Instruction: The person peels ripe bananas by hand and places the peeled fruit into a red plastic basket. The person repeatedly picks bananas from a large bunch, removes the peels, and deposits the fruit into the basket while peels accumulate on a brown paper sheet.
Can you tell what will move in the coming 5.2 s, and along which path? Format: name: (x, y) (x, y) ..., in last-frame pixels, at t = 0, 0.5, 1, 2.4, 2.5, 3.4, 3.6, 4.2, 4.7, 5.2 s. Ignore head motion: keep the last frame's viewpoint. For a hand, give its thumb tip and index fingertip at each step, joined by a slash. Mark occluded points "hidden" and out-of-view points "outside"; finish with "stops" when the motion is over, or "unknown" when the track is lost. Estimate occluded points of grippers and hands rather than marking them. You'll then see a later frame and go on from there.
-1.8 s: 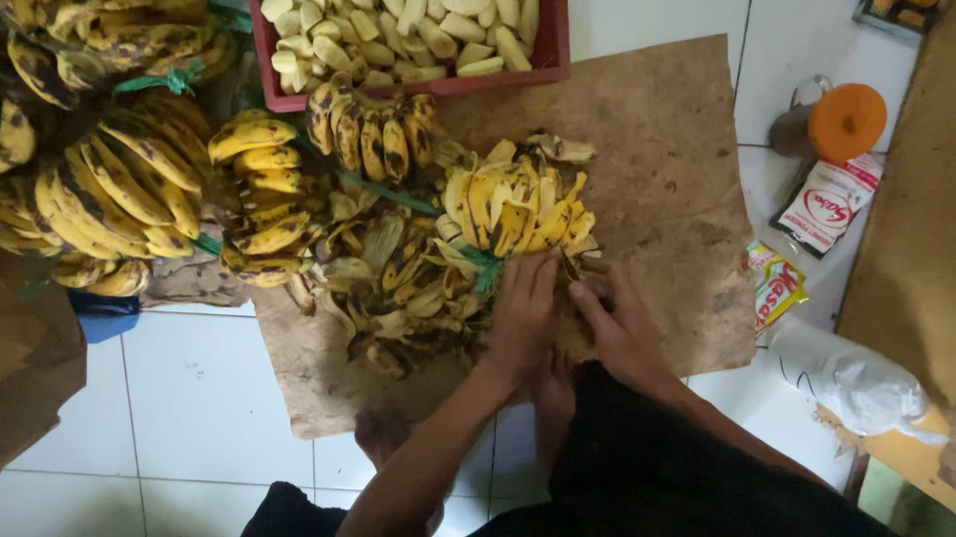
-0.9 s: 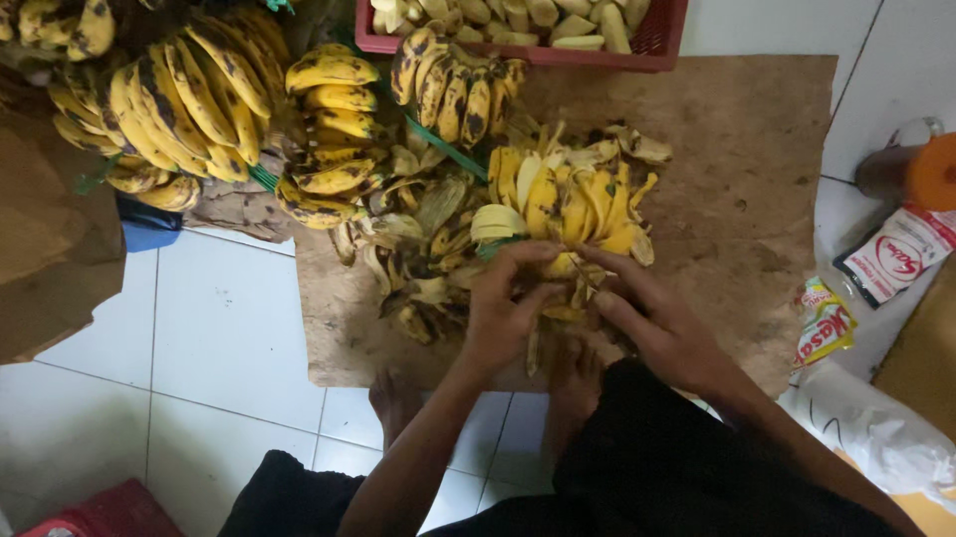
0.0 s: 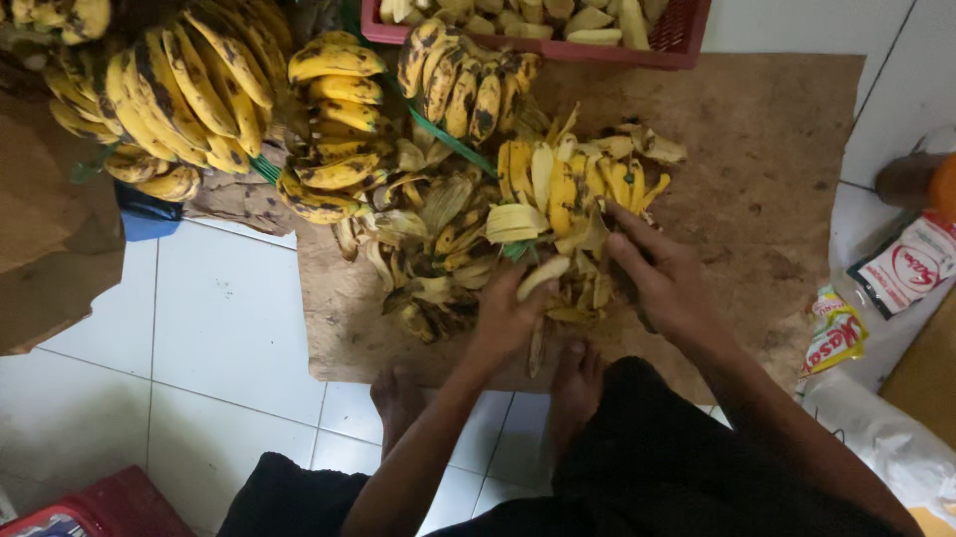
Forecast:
dark-handled knife: (627, 257) (615, 257) (630, 284) (612, 286) (614, 285) (705, 280) (718, 260) (750, 204) (642, 22) outside
bunch of empty yellow banana peels: (575, 186) (575, 186) (575, 186) (575, 186) (575, 186) (575, 186) (575, 186) (615, 207) (606, 209) (596, 219)
small ripe banana: (542, 277) (535, 293) (563, 273) (599, 218) (603, 219) hidden hidden hidden hidden hidden
left hand: (553, 281)/(547, 252) (550, 306)/(540, 277) (570, 296)/(574, 264) (585, 246)/(594, 204) (587, 247)/(600, 205) (490, 131)/(486, 90) (599, 292)/(641, 198) (614, 275)/(649, 222) (612, 272)/(635, 246) (595, 277)/(622, 237)
right hand: (616, 244)/(614, 213) (606, 243)/(603, 211) (593, 277)/(594, 263) (603, 290)/(632, 221) (604, 289)/(633, 220) (718, 234)/(692, 230) (725, 227)/(706, 201) (718, 202)/(738, 143) (589, 16)/(625, 25) outside

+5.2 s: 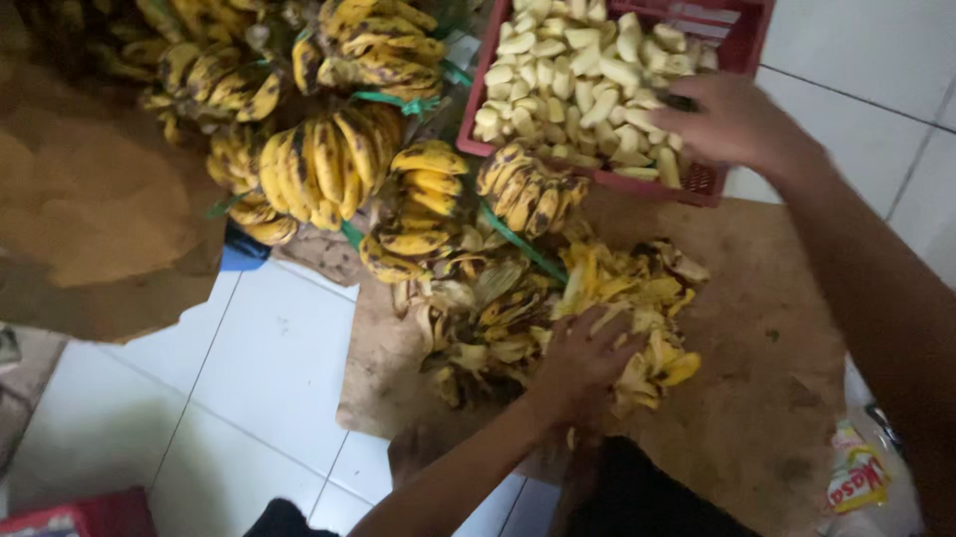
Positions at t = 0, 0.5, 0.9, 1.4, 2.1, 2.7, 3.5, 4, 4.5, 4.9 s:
dark-handled knife: (675, 101) (865, 180) (780, 319) (696, 329) (824, 418) (642, 360) (570, 365) (609, 331) (577, 357) (595, 308)
small bunch of spotted bananas: (529, 192) (529, 192) (529, 192) (553, 193) (547, 245) (592, 289) (579, 288) (546, 284) stops
bunch of empty yellow banana peels: (624, 316) (716, 371) (674, 321) (676, 290) stops
small ripe banana: hidden hidden hidden hidden hidden hidden (564, 293) (519, 312) (529, 328) (508, 342)
left hand: (620, 369)/(646, 335) (687, 412)/(696, 324) (679, 352)/(645, 316) (540, 184)/(565, 140) (523, 299)/(538, 285) (572, 297)/(565, 257) (561, 332)/(561, 300) (515, 335)/(508, 298) (537, 358)/(525, 312) (518, 353)/(504, 329)
right hand: (648, 115)/(667, 89) (841, 174)/(833, 143) (763, 319)/(764, 300) (685, 324)/(690, 288) (809, 411)/(796, 409) (648, 332)/(645, 310) (574, 353)/(577, 336) (600, 329)/(604, 299) (573, 350)/(557, 317) (582, 276)/(582, 252)

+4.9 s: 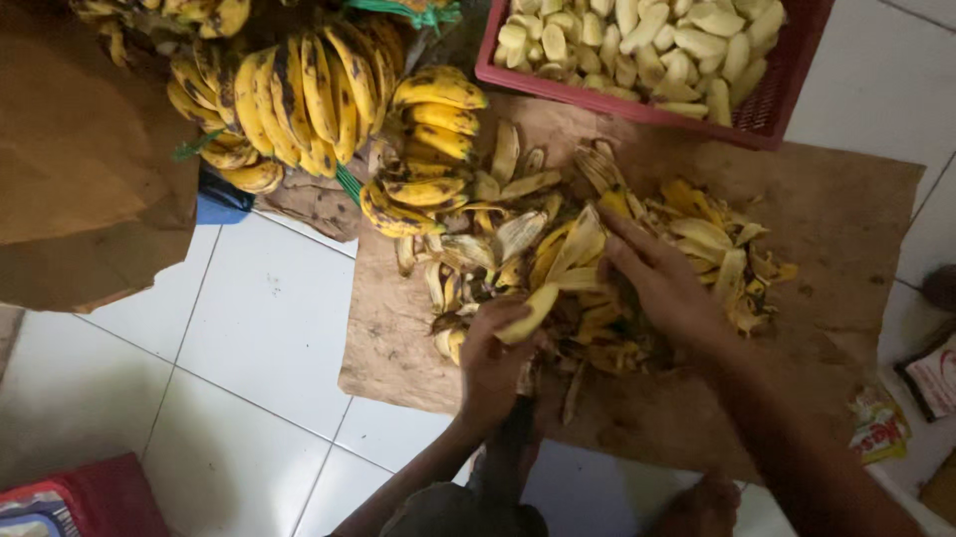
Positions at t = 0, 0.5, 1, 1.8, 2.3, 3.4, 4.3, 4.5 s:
dark-handled knife: (624, 276) (620, 319) (609, 304) (653, 332) (623, 335) (605, 333) (637, 278) (607, 314)
small bunch of spotted bananas: (580, 268) (580, 268) (580, 268) (580, 268) (608, 267) stops
small ripe banana: (527, 315) (562, 299) (588, 238) (693, 150) hidden hidden hidden hidden
small ripe banana: hidden hidden hidden hidden (587, 261) (564, 284) (512, 271) (528, 286)
left hand: (538, 326)/(523, 301) (545, 314)/(545, 278) (574, 250)/(591, 219) (664, 140)/(664, 121) (571, 276)/(574, 235) (549, 301)/(553, 264) (503, 286)/(495, 261) (515, 297)/(508, 276)
right hand: (614, 242)/(611, 210) (636, 273)/(579, 286) (607, 310)/(630, 252) (663, 299)/(670, 261) (620, 317)/(623, 278) (597, 334)/(591, 276) (633, 255)/(635, 226) (572, 310)/(585, 285)

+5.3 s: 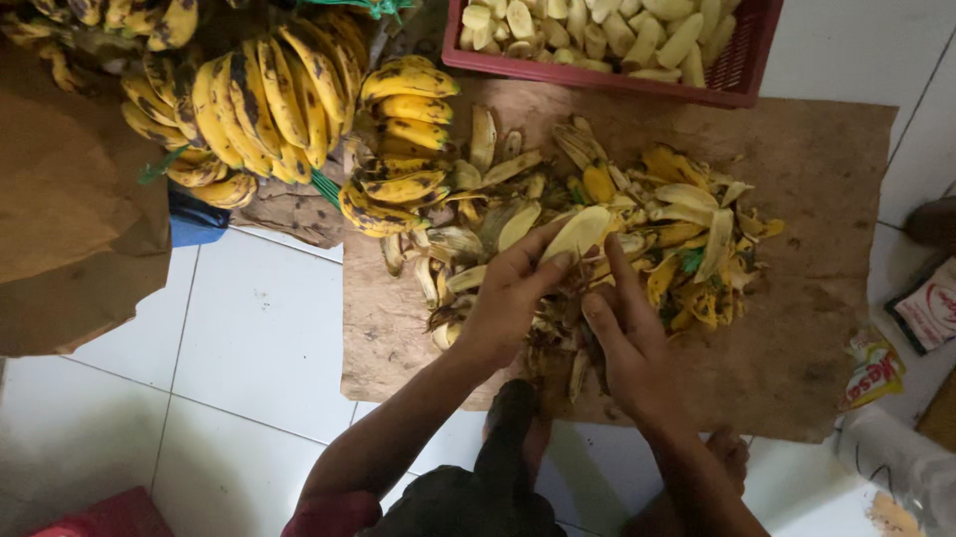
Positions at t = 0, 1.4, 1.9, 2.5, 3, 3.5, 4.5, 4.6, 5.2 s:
dark-handled knife: (600, 298) (640, 302) (622, 343) (633, 325) (647, 275) (632, 329) (619, 320) (619, 321) (655, 339)
small bunch of spotted bananas: hidden (626, 253) (604, 257) (614, 251) (614, 251) (614, 251) hidden hidden (603, 262)
small ripe banana: hidden hidden (599, 255) (575, 293) (565, 315) (564, 300) (613, 257) (620, 271) hidden
left hand: (564, 255)/(574, 220) (620, 281)/(639, 245) (603, 298)/(610, 265) (585, 310)/(591, 272) (565, 334)/(568, 316) (556, 314)/(559, 280) (600, 276)/(615, 257) (617, 282)/(623, 264) (632, 279)/(641, 240)
right hand: (593, 301)/(619, 241) (640, 307)/(652, 266) (632, 306)/(623, 291) (628, 335)/(616, 283) (637, 244)/(634, 214) (640, 288)/(600, 310) (614, 314)/(630, 266) (618, 310)/(615, 280) (661, 317)/(666, 287)

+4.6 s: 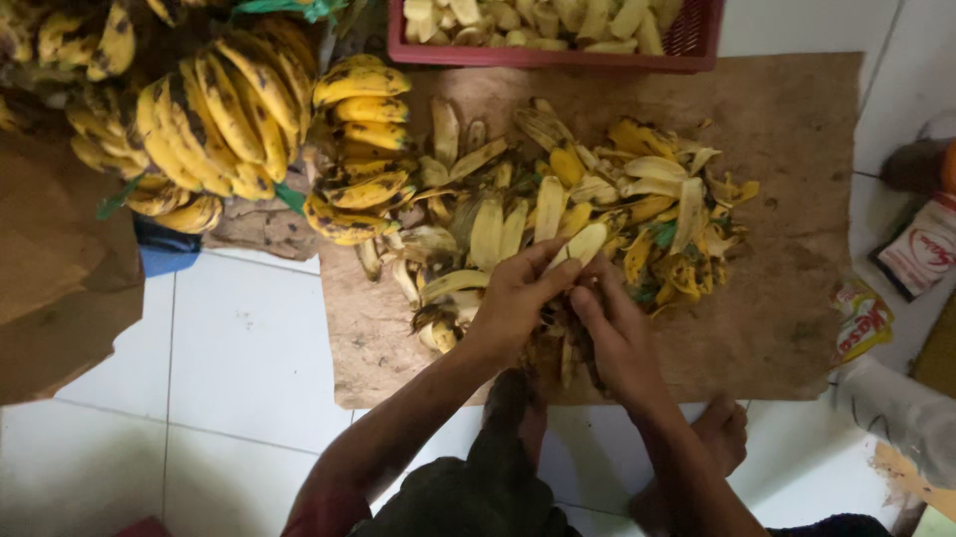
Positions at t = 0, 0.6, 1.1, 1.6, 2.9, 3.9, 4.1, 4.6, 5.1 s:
dark-handled knife: (584, 298) (625, 311) (591, 291) (638, 291) (594, 304) (562, 293) (564, 291) (589, 316) (626, 331)
small ripe banana: hidden hidden (562, 233) (557, 265) (527, 298) (542, 231) (552, 234) (558, 148) hidden
left hand: (574, 260)/(582, 240) (595, 254)/(599, 213) (580, 273)/(582, 242) (564, 291)/(561, 254) (520, 314)/(514, 285) (528, 254)/(547, 225) (536, 259)/(552, 238) (555, 160)/(558, 157) unknown
right hand: (580, 288)/(577, 258) (628, 289)/(631, 258) (595, 284)/(599, 265) (626, 298)/(631, 252) (555, 307)/(556, 288) (556, 295)/(576, 234) (561, 294)/(580, 236) (583, 294)/(594, 252) (631, 292)/(625, 264)

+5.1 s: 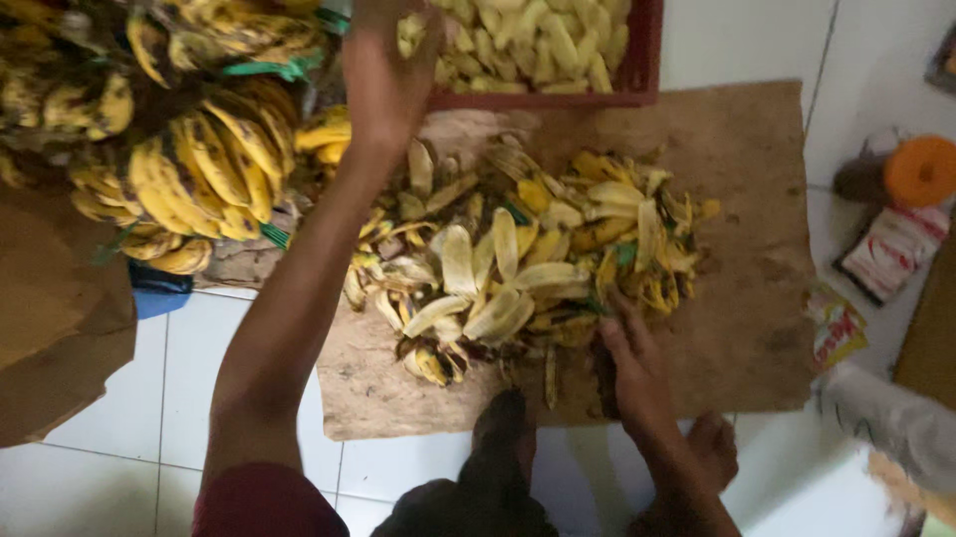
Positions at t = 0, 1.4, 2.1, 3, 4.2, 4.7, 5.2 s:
dark-handled knife: (608, 358) (585, 338) (599, 343) (589, 352) (548, 326) (573, 355) (644, 341)
small ripe banana: hidden (567, 302) (555, 317) (537, 338) (539, 269) (520, 86) hidden
right hand: (610, 320)/(606, 292) (592, 321)/(592, 304) (595, 354)/(582, 301) (592, 307)/(566, 337) (542, 324)/(566, 270) (569, 318)/(578, 279) (651, 305)/(647, 281)

